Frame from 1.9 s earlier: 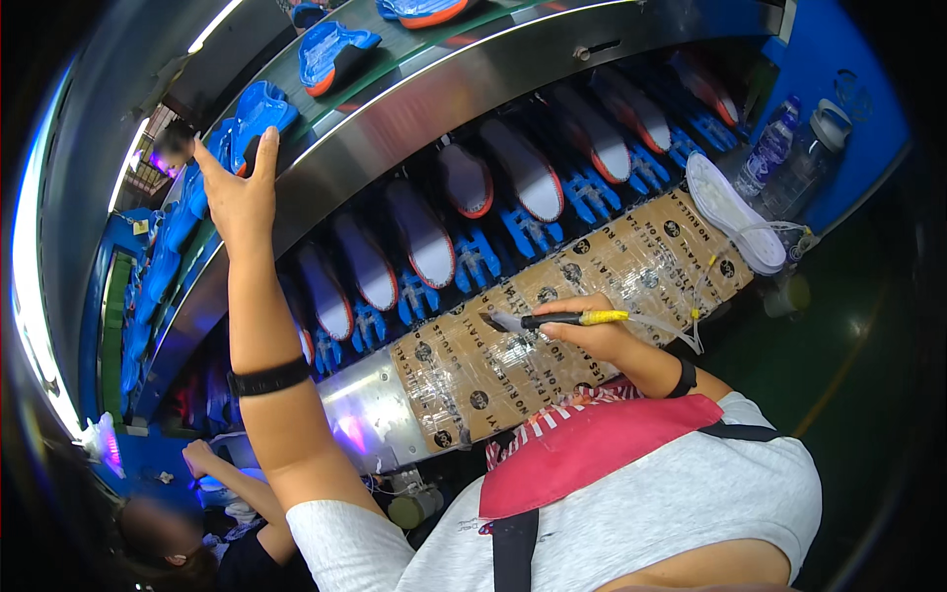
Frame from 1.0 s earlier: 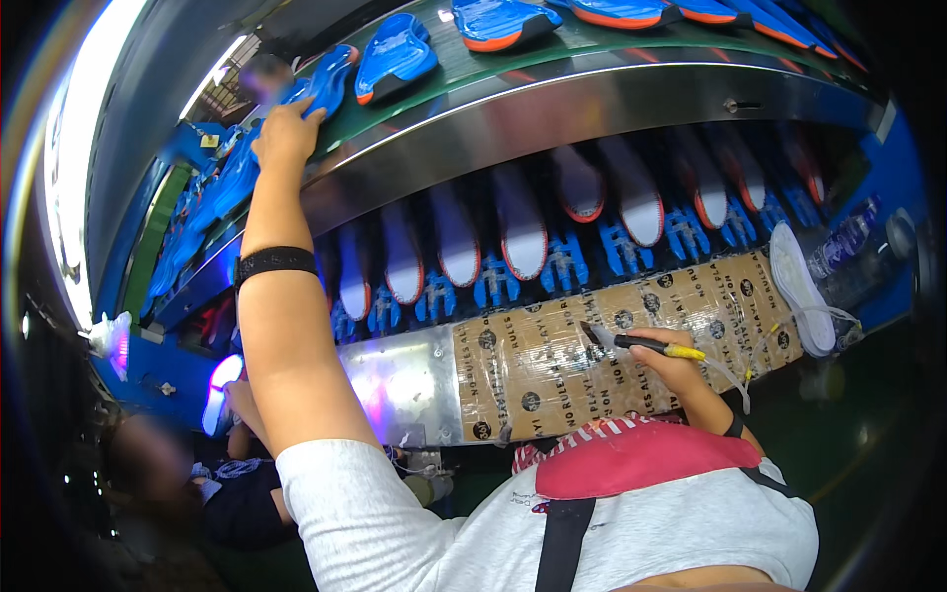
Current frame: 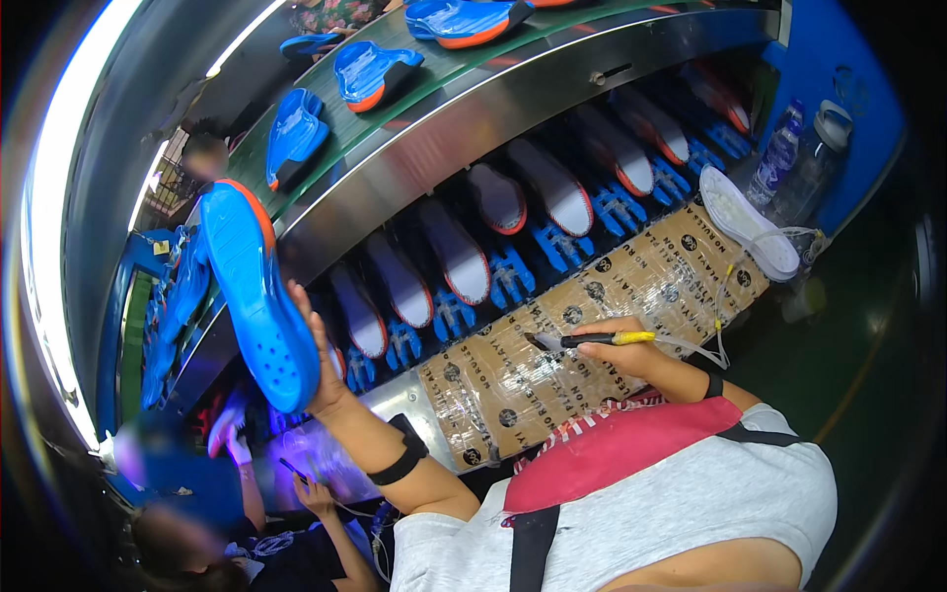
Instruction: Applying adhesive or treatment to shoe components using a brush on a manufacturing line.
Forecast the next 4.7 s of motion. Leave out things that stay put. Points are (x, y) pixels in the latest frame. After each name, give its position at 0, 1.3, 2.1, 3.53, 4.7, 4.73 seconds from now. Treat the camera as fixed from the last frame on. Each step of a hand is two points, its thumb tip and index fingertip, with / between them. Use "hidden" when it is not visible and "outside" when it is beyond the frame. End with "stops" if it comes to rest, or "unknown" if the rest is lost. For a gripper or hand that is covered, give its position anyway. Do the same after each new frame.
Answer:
glue brush with yellow and black handle: (589, 340) (527, 370) (531, 411) (556, 428) (563, 361) (563, 360)
blue shoe sole with orange trim: (257, 293) (470, 351) (413, 354) (510, 383) (460, 398) (466, 399)
left hand: (250, 358)/(258, 303) (467, 395)/(502, 359) (415, 388)/(452, 342) (482, 379)/(499, 380) (416, 422)/(459, 385) (424, 424)/(470, 388)
right hand: (580, 352)/(571, 335) (514, 394)/(501, 377) (526, 430)/(505, 415) (553, 436)/(532, 436) (553, 382)/(535, 361) (553, 380)/(536, 359)

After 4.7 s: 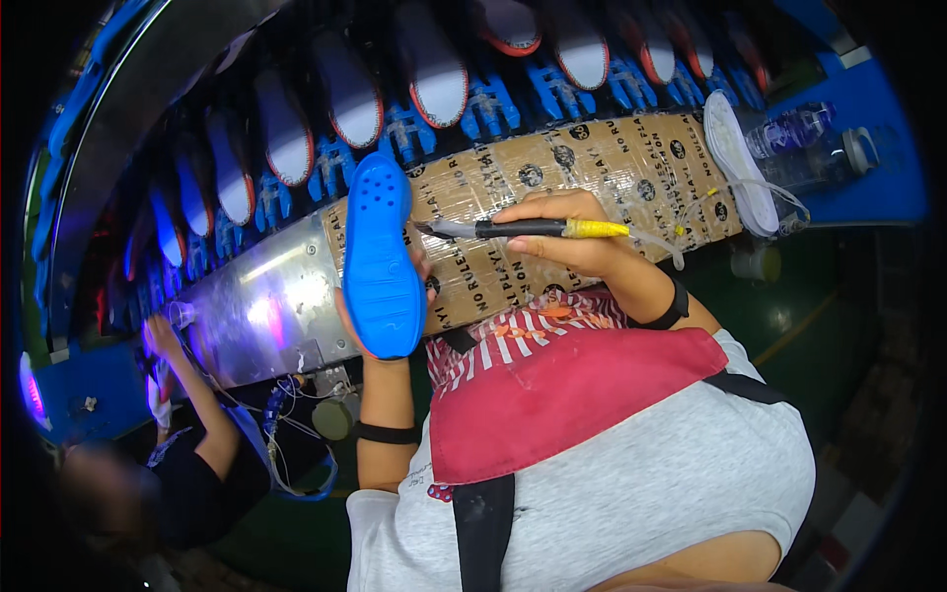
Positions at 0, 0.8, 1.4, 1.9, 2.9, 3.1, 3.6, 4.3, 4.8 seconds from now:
glue brush with yellow and black handle: (530, 226) (423, 256) (442, 248) (449, 277) (449, 313) (458, 289) (459, 314) (482, 330) (482, 318)
blue shoe sole with orange trim: (382, 255) (403, 201) (360, 193) (346, 189) (302, 207) (288, 201) (292, 179) (442, 207) (437, 230)
left hand: (327, 284)/(389, 241) (374, 257)/(424, 210) (334, 260)/(383, 188) (330, 256)/(381, 179) (287, 285)/(335, 183) (278, 295)/(323, 185) (271, 287)/(332, 176) (366, 202)/(415, 188) (371, 205)/(411, 207)
right hand: (511, 249)/(494, 216) (410, 258)/(404, 235) (425, 275)/(416, 251) (426, 290)/(411, 263) (447, 344)/(418, 316) (441, 320)/(420, 289) (451, 341)/(424, 318) (476, 345)/(449, 339) (475, 324)/(453, 323)

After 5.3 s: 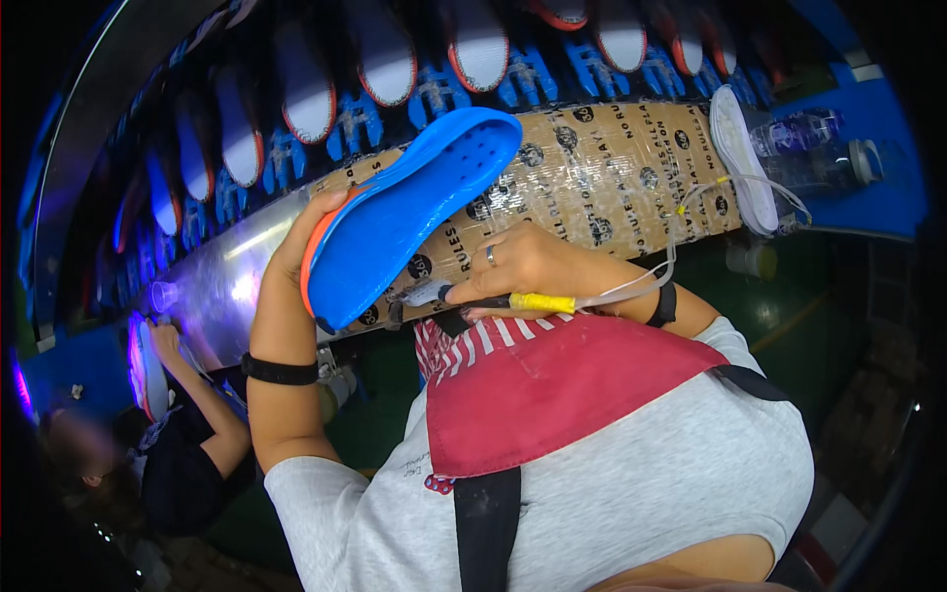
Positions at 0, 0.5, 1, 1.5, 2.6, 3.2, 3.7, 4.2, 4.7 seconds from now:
glue brush with yellow and black handle: (487, 299) (532, 155) (535, 171) (570, 176) (560, 192) (567, 188) (565, 183) (568, 191) (580, 197)
blue shoe sole with orange trim: (402, 215) (427, 219) (409, 215) hidden hidden hidden hidden hidden hidden
left hand: (341, 188)/(379, 193) (370, 214)/(425, 203) (346, 265)/(420, 231) unknown
right hand: (477, 307)/(459, 297) (505, 163)/(500, 145) (515, 184)/(508, 156) (552, 186)/(547, 160) (547, 204)/(542, 184) (553, 199)/(547, 183) (550, 193)/(546, 176) (555, 200)/(548, 184) (566, 206)/(557, 187)

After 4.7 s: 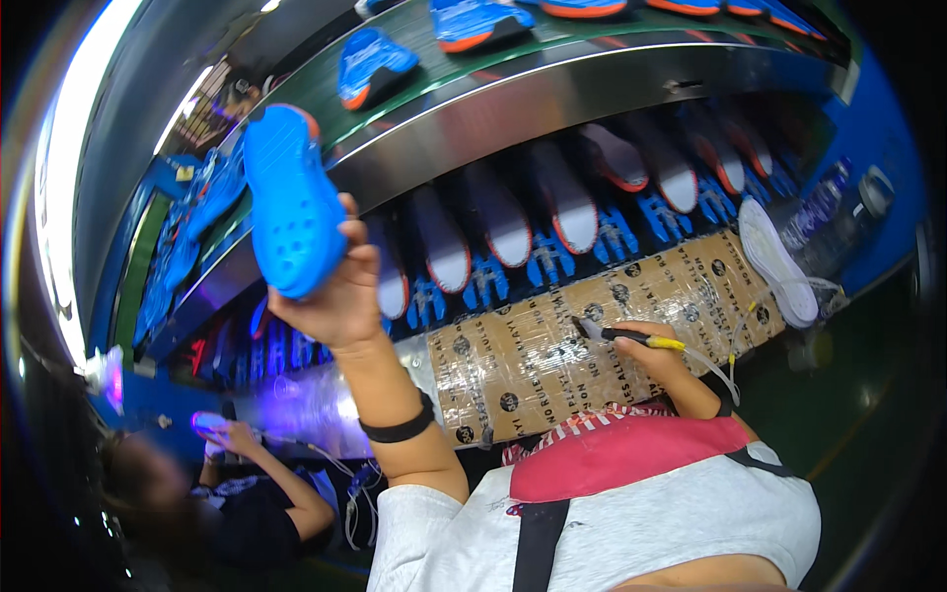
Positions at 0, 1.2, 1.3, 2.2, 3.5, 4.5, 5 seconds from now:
glue brush with yellow and black handle: (629, 336) (542, 372) (546, 363) (532, 406) (547, 421) (572, 369) (578, 354)
blue shoe sole with orange trim: (291, 200) (489, 341) (488, 339) (441, 331) (526, 366) (446, 364) (511, 381)
left hand: (267, 295)/(305, 200) (488, 368)/(527, 343) (487, 368)/(525, 343) (439, 356)/(470, 316) (501, 359)/(519, 355) (412, 387)/(443, 354) (461, 396)/(520, 378)
right hand: (618, 344)/(613, 331) (527, 384)/(516, 367) (528, 379)/(518, 360) (526, 418)/(510, 402) (541, 432)/(526, 426) (559, 388)/(547, 368) (561, 369)/(552, 351)

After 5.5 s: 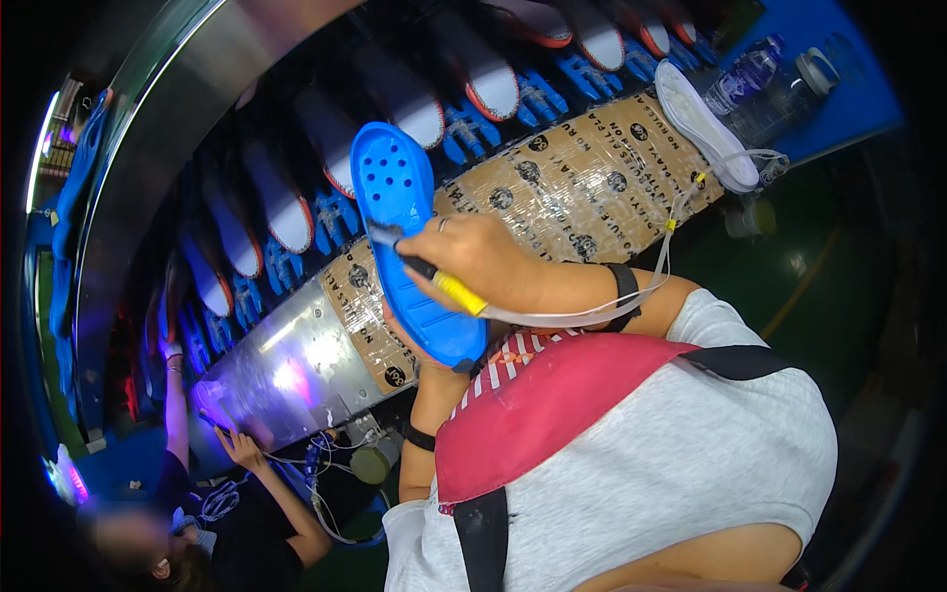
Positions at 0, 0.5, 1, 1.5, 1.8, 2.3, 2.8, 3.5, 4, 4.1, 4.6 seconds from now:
glue brush with yellow and black handle: (423, 266) (422, 326) (432, 334) (455, 313) (454, 333) (456, 322) (461, 354) (479, 360) (482, 358) (478, 350) (485, 233)
blue shoe sole with orange trim: (413, 244) (375, 238) (353, 241) (306, 266) (305, 263) (295, 258) (362, 236) (432, 291) (409, 313) (409, 309) (416, 298)
left hand: (374, 306)/(410, 249) (358, 313)/(395, 237) (342, 309)/(374, 232) (299, 328)/(321, 244) (297, 335)/(318, 247) (290, 349)/(315, 245) (303, 301)/(365, 232) (364, 276)/(402, 271) (347, 297)/(383, 290) (340, 301)/(377, 289) (361, 307)/(408, 278)
right hand: (415, 275)/(404, 256) (416, 326)/(401, 311) (431, 345)/(414, 333) (449, 345)/(425, 324) (451, 363)/(421, 340) (451, 355)/(427, 330) (465, 376)/(439, 361) (484, 363)/(458, 369) (486, 360)/(457, 363) (480, 362)/(455, 357) (463, 252)/(456, 242)

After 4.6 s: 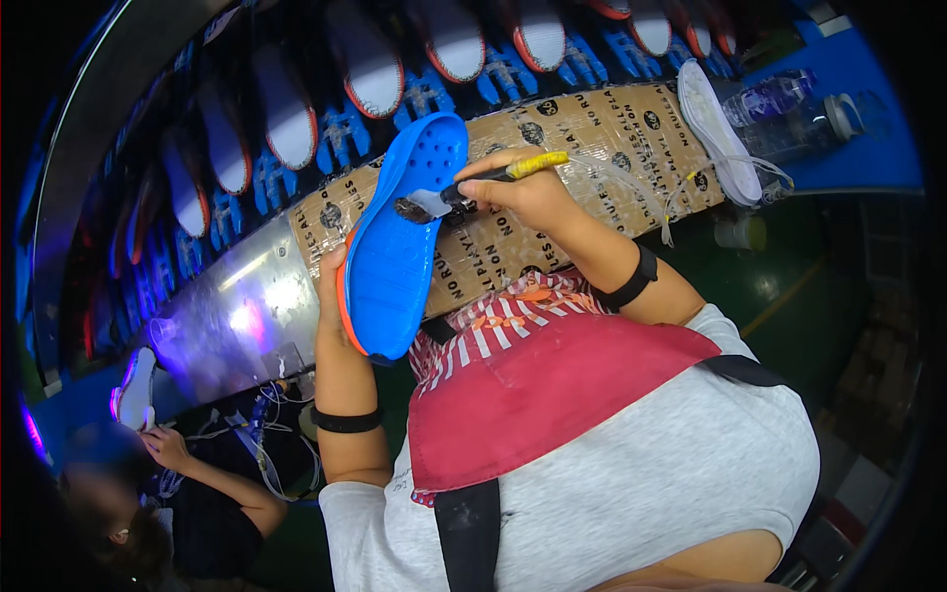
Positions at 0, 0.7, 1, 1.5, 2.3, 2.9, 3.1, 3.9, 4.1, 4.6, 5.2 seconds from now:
glue brush with yellow and black handle: (487, 179) (522, 162) (544, 167) (542, 177) (551, 184) (552, 189) (554, 188) (583, 175) (576, 167) (459, 253) (459, 260)
blue shoe sole with orange trim: (400, 237) (345, 203) hidden hidden hidden hidden hidden hidden hidden hidden hidden
blue shoe sole with orange trim: hidden hidden hidden hidden hidden hidden hidden (240, 146) (336, 178) (367, 194) (330, 182)
left hand: (337, 239)/(392, 217) (280, 306)/(334, 224) unknown
right hand: (460, 194)/(453, 184) (504, 175)/(499, 149) (528, 178)/(520, 152) (530, 186)/(523, 163) (536, 194)/(531, 175) (538, 200)/(531, 182) (542, 199)/(534, 180) (568, 182)/(556, 162) (554, 181)/(537, 154) (449, 277)/(424, 245) (431, 281)/(415, 244)

